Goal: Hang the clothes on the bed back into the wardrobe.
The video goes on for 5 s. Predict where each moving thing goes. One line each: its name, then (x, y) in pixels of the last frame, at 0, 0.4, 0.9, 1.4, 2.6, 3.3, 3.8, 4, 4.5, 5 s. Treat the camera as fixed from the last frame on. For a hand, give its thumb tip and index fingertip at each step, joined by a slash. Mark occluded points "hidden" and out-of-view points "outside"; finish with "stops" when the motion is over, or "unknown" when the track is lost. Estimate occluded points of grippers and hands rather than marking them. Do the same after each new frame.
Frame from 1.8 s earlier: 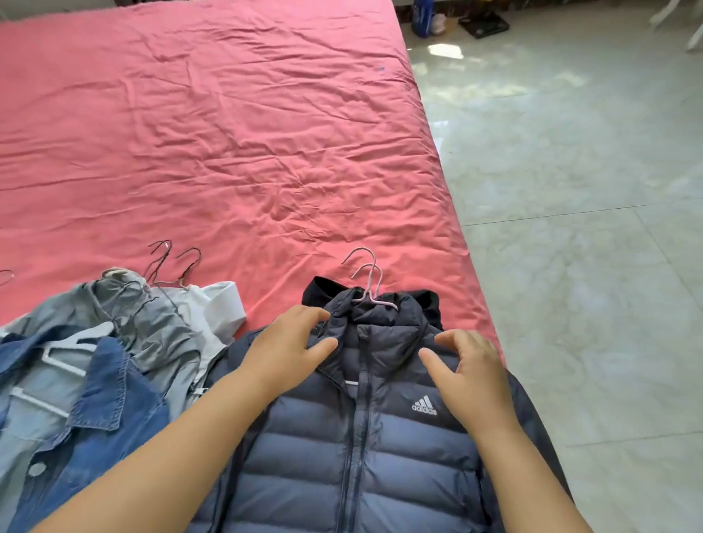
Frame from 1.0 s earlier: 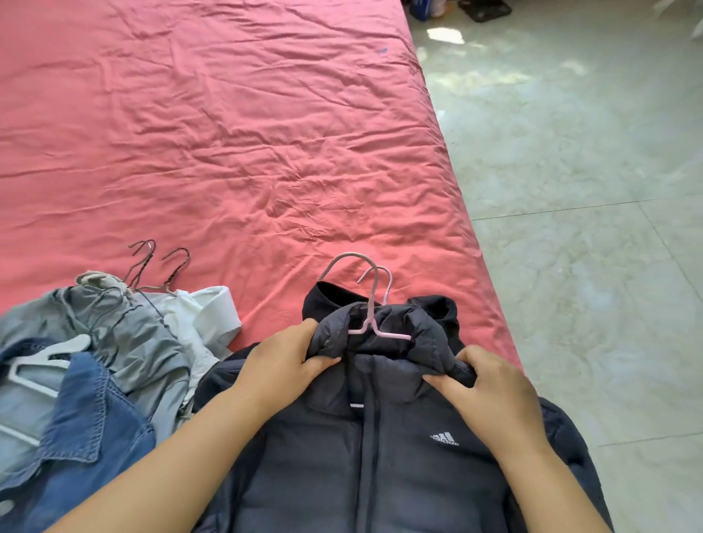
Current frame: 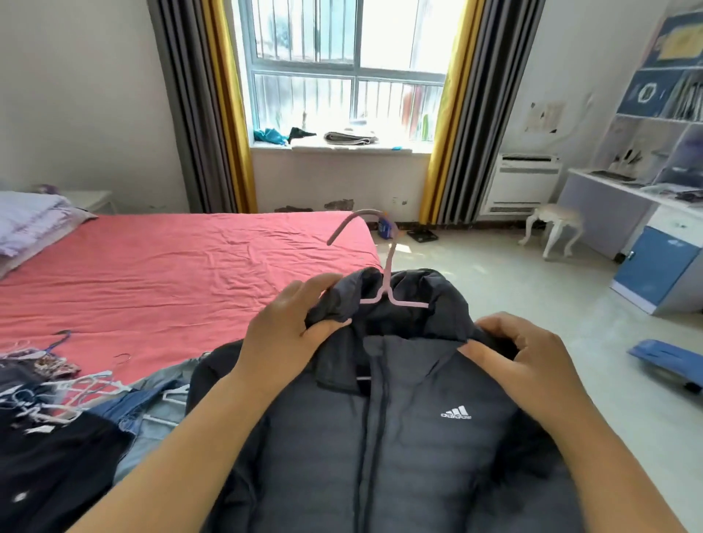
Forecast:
navy Adidas puffer jacket on pink hanger: (384, 434) outside hidden hidden hidden hidden hidden hidden hidden hidden
left hand: (347, 321)/(344, 280) (280, 362)/(254, 268) unknown
right hand: (461, 346)/(465, 344) (565, 326)/(575, 331) unknown

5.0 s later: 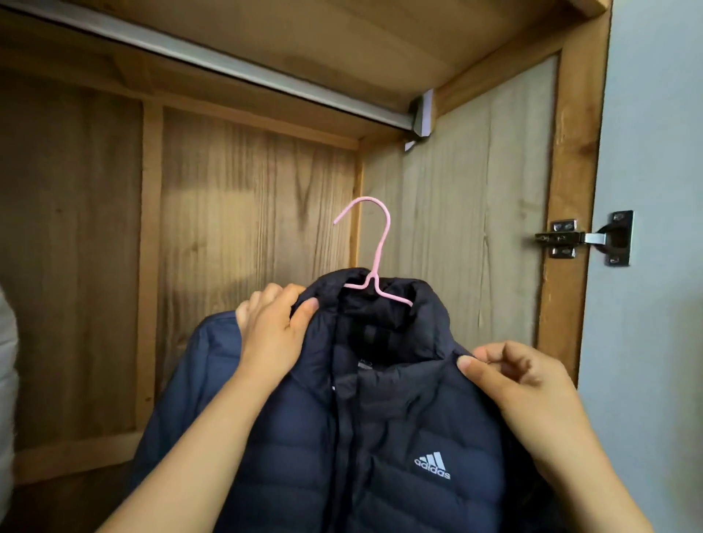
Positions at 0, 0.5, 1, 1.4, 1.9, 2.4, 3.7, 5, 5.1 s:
navy Adidas puffer jacket on pink hanger: (362, 434) (388, 336) (402, 271) (403, 247) (401, 266) (395, 281) (395, 281) hidden hidden
left hand: (310, 296)/(303, 301) (361, 237)/(355, 243) (375, 197)/(370, 183) (368, 197)/(361, 182) (369, 215)/(362, 200) (376, 237)/(370, 219) unknown
right hand: (455, 363)/(463, 370) (468, 277)/(479, 286) (466, 184)/(476, 189) (467, 156)/(477, 161) (459, 180)/(471, 178) (436, 228)/(453, 207) unknown

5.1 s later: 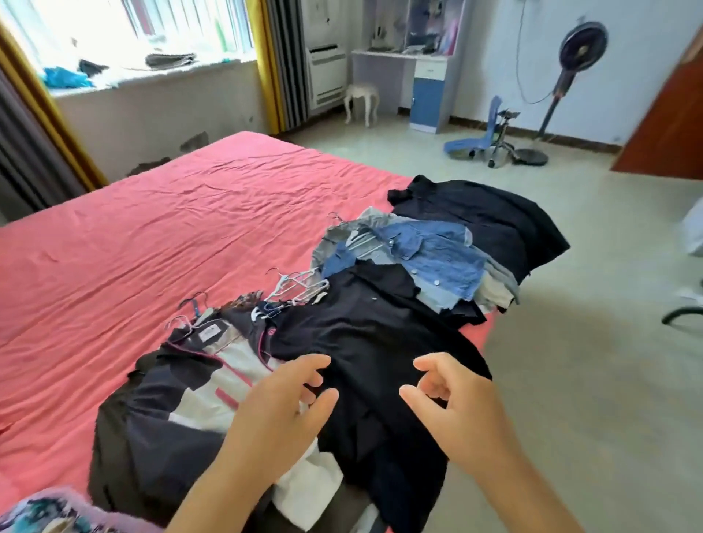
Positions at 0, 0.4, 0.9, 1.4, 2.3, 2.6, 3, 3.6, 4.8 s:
dark hooded jacket on pink hanger: (483, 220) (483, 220) (483, 220) (483, 220) (483, 220) (483, 220) (483, 220) (432, 234) (496, 158)
left hand: (333, 392)/(335, 360) (467, 307)/(468, 284) (546, 232)/(548, 224) (581, 186)/(579, 180) (508, 151)/(501, 151) (475, 149)/(468, 150) (439, 173)/(429, 174) (411, 199)/(392, 201) (485, 119)/(478, 117)
right hand: (402, 389)/(408, 365) (524, 325)/(533, 309) (590, 249)/(598, 241) (619, 196)/(625, 188) (527, 148)/(523, 146) (489, 148)/(484, 148) (451, 171)/(447, 169) (429, 195)/(424, 188) (508, 119)/(504, 110)

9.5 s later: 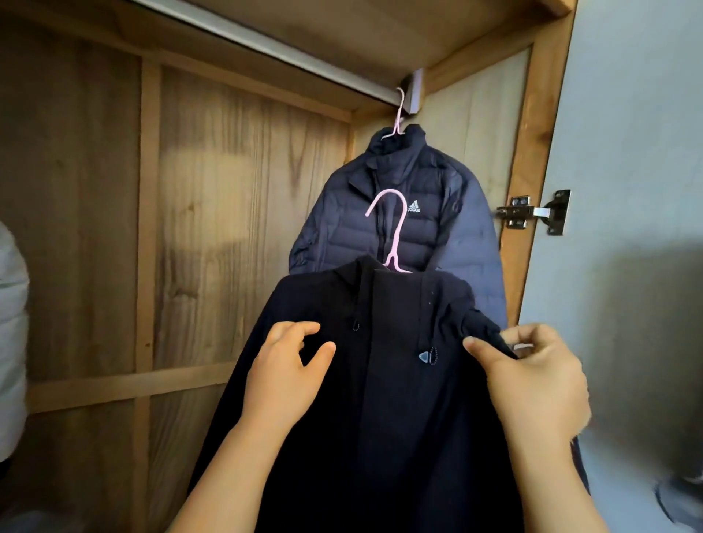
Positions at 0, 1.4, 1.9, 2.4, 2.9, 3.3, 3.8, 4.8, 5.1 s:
dark hooded jacket on pink hanger: (379, 412) (368, 220) (363, 233) (351, 252) (351, 252) (351, 252) hidden hidden hidden
left hand: (329, 342)/(319, 321) (300, 221)/(297, 213) (309, 227)/(307, 220) (329, 239)/(325, 227) (388, 321)/(394, 306) (535, 524)/(558, 505) unknown
right hand: (468, 330)/(499, 344) (424, 127)/(444, 122) (414, 150)/(433, 148) (389, 200)/(404, 183) (401, 335)/(416, 321) outside unknown

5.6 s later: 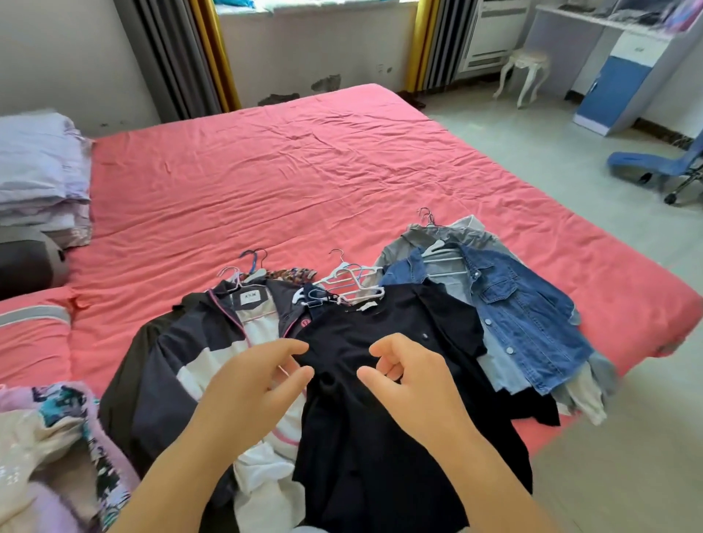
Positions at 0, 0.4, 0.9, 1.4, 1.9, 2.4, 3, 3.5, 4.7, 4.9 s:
black T-shirt on pale hanger: (384, 423) (384, 423) (384, 423) (384, 423) (384, 423) (384, 423) (382, 357) (403, 350) outside hidden
left hand: (308, 372)/(313, 350) (358, 375)/(362, 354) (420, 317)/(421, 303) (451, 275)/(445, 265) (372, 302)/(363, 295) (334, 311)/(321, 306) (333, 294)/(330, 293) (345, 288)/(348, 286) unknown
right hand: (360, 365)/(367, 350) (419, 385)/(427, 370) (476, 320)/(481, 311) (477, 275)/(475, 268) (410, 297)/(409, 291) (389, 300)/(391, 290) (395, 279)/(396, 277) (429, 263)/(423, 256) unknown

